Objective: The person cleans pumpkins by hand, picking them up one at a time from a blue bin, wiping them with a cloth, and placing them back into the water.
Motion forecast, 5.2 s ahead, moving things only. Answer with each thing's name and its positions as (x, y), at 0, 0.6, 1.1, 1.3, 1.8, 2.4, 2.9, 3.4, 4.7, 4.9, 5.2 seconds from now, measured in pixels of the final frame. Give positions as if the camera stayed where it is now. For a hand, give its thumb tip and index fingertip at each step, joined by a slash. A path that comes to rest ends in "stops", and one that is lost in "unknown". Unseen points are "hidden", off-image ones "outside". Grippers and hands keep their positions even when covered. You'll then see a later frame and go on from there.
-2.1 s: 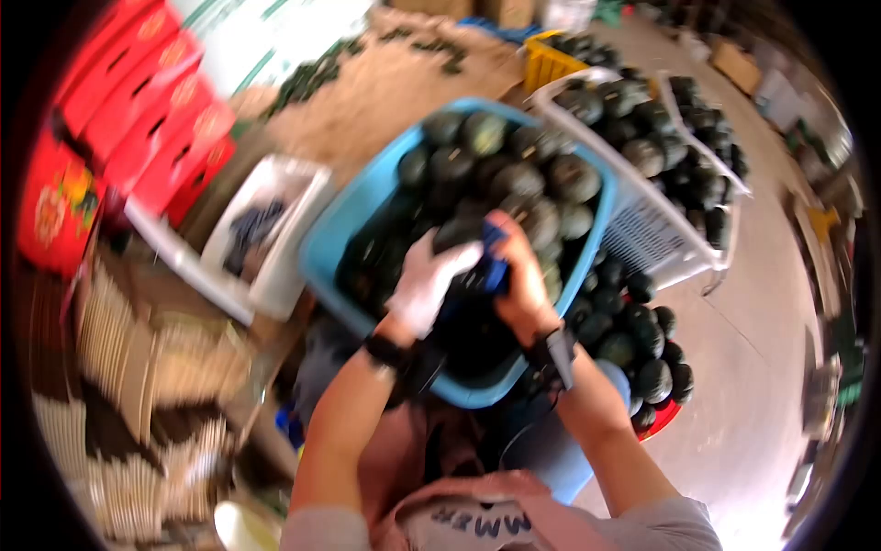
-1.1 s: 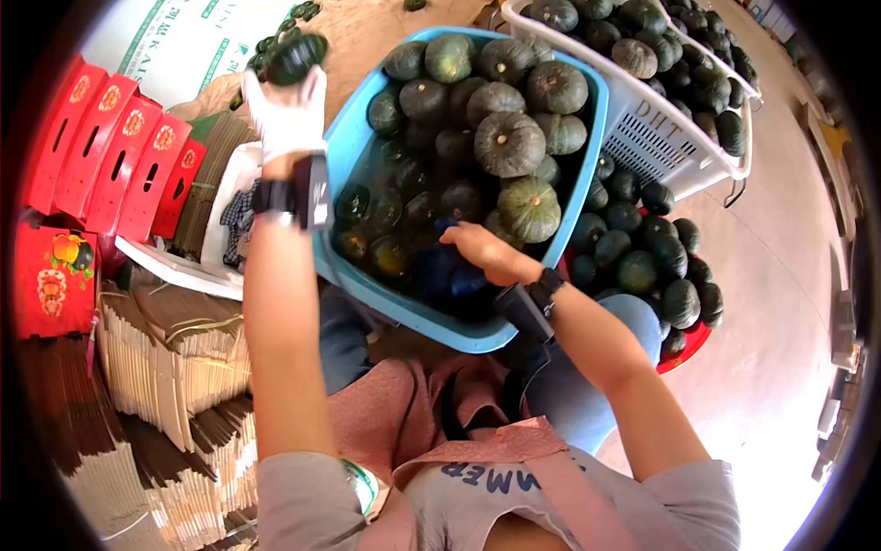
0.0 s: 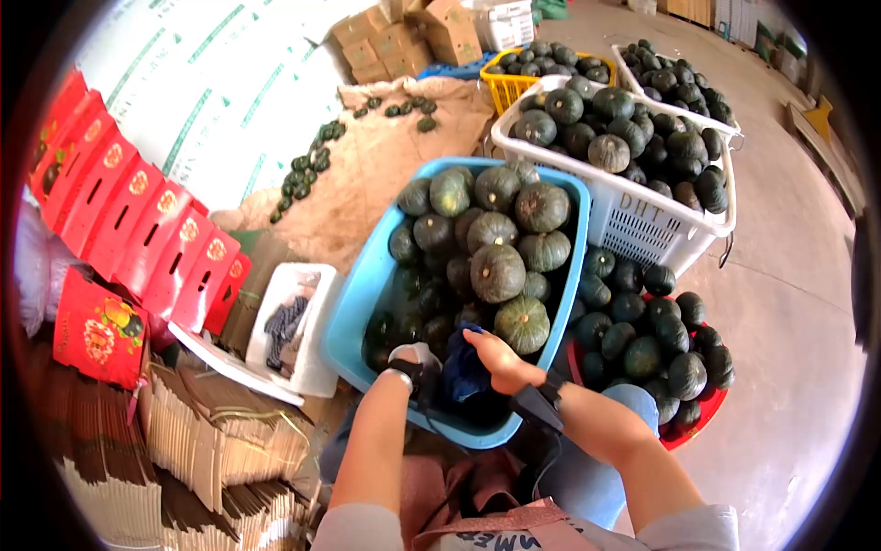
blue cloth: (464, 365) (438, 333) (474, 310) (461, 309) (463, 312) (456, 326) (463, 342) (476, 331) (460, 339) (468, 330) (447, 330)
green pumpkin with yellow patch: (435, 344) (428, 355) (438, 331) (418, 341) (416, 338) (384, 324) (391, 340) (401, 329) (368, 334) (359, 340) (380, 350)
left hand: (432, 367)/(423, 361) (458, 356)/(437, 333) (454, 328)/(446, 314) (441, 333)/(443, 319) (423, 328)/(438, 325) (413, 315)/(407, 309) (414, 321)/(426, 312) (420, 326)/(433, 323) (368, 314)/(403, 305) (354, 316)/(388, 301) (388, 323)/(402, 309)
right hand: (462, 327)/(449, 331) (427, 338)/(426, 317) (478, 291)/(454, 304) (461, 292)/(445, 305) (464, 291)/(447, 303) (437, 303)/(436, 297) (420, 319)/(429, 302) (431, 325)/(437, 299) (426, 347)/(428, 322) (442, 321)/(434, 300) (413, 359)/(421, 314)

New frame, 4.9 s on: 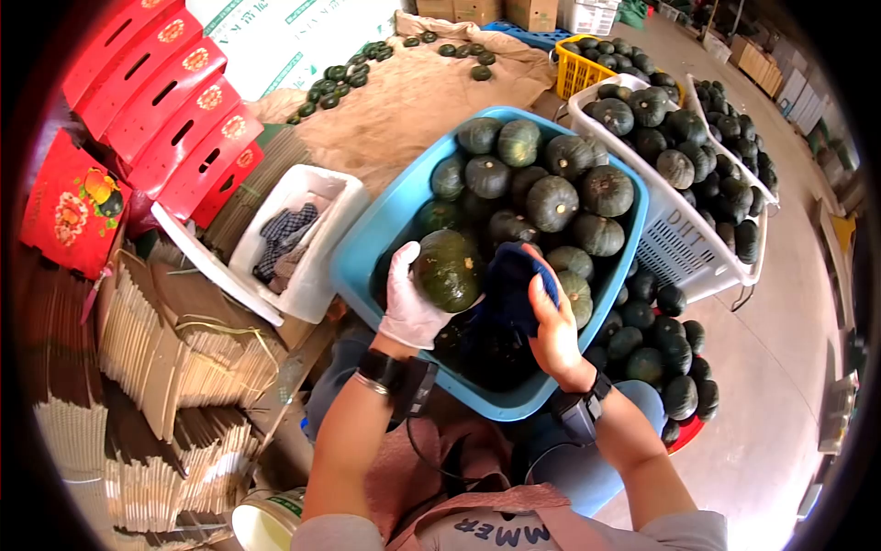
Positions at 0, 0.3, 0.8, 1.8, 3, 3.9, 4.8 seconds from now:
blue cloth: (515, 289) (490, 282) (500, 325) (466, 335) stops
green pumpkin with yellow patch: (449, 270) (464, 291) (466, 304) hidden hidden hidden hidden
left hand: (409, 238)/(453, 233) (448, 258)/(464, 247) (462, 266)/(474, 275) (460, 301)/(477, 266) (565, 359)/(564, 333) (562, 431)/(574, 426) (552, 336)/(531, 330)
right hand: (533, 273)/(517, 247) (474, 308)/(493, 258) (495, 304)/(484, 294) (504, 271)/(505, 266) (625, 158)/(592, 151) (750, 228)/(708, 206) (499, 222)/(507, 215)

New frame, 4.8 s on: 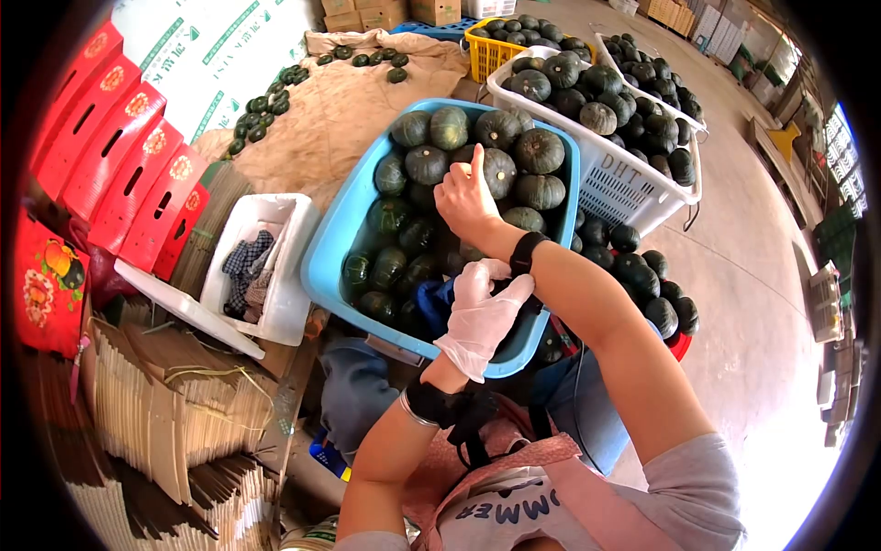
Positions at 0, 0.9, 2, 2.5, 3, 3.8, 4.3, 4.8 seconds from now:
left hand: (527, 272)/(507, 275) (460, 242)/(470, 242) (537, 295)/(535, 279) (526, 304)/(527, 290) (405, 214)/(410, 218) (416, 232)/(404, 226) (416, 228)/(409, 251) (440, 261)/(414, 216)
right hand: (450, 195)/(456, 187) (485, 115)/(478, 123) (559, 125)/(537, 128) (493, 129)/(485, 139) (455, 268)/(452, 249) (474, 296)/(460, 270) (487, 253)/(497, 258) (532, 241)/(529, 213)

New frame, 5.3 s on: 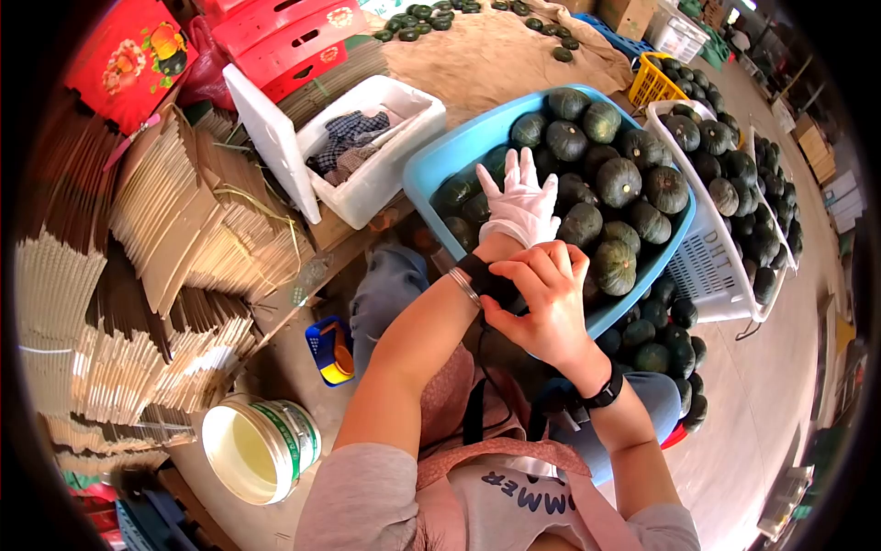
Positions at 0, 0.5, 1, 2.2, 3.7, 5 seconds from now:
left hand: (552, 217)/(547, 175) (556, 201)/(540, 181) (548, 204)/(537, 208) (534, 176)/(527, 178) (619, 159)/(628, 167) (728, 277)/(722, 271)
right hand: (496, 296)/(501, 267) (518, 274)/(529, 247) (534, 265)/(537, 235) (509, 278)/(546, 253) (552, 322)/(574, 233) (572, 341)/(589, 243)

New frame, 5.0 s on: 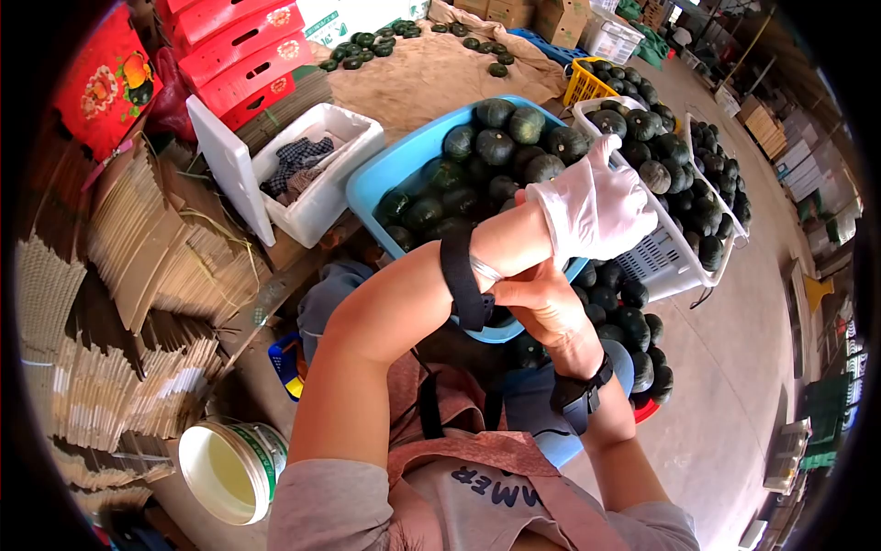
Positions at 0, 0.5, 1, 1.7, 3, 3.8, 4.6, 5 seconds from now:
left hand: (635, 221)/(628, 216) (627, 195)/(613, 189) (527, 400)/(528, 392) (533, 400)/(530, 392) (562, 249)/(550, 253) (518, 135)/(530, 144) (510, 152)/(506, 153) (489, 141)/(489, 146)
right hand: (487, 289)/(495, 212) (575, 257)/(577, 207) (487, 349)/(467, 325) (479, 311)/(470, 297) (522, 261)/(497, 201) (468, 254)/(424, 221) (447, 233)/(448, 238) (434, 247)/(442, 247)

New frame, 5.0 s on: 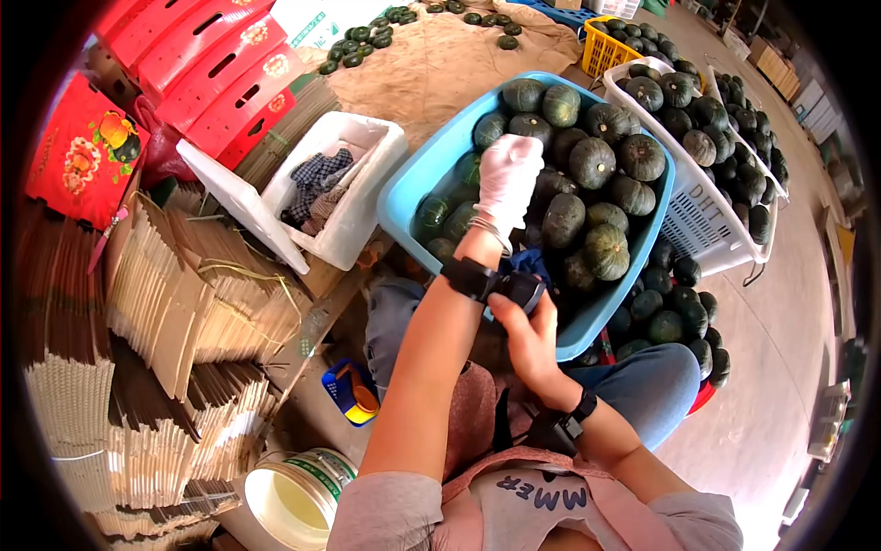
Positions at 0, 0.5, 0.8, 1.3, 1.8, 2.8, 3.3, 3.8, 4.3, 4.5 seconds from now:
blue cloth: (529, 264) (529, 264) (529, 264) (529, 264) (529, 264) (513, 259) (551, 255) (593, 250) (561, 226) (555, 216)
gray-green pumpkin: (563, 220) (563, 220) (563, 220) (563, 220) (563, 220) (563, 220) (566, 219) (517, 218) (523, 218) (523, 210)
left hand: (536, 142)/(535, 147) (554, 131)/(550, 126) (475, 121)/(517, 121) (458, 137)/(513, 116) (542, 114)/(570, 123) (496, 180)/(480, 179) (590, 221)/(573, 186) (530, 237)/(534, 213) (515, 184)/(546, 198) (522, 188)/(532, 196)
right hand: (496, 290)/(503, 284) (476, 300)/(493, 293) (512, 290)/(482, 301) (506, 315)/(450, 269) (498, 319)/(438, 267) (520, 296)/(492, 264) (491, 276)/(485, 270) (608, 227)/(597, 219) (539, 247)/(550, 207) (546, 223)/(556, 193)

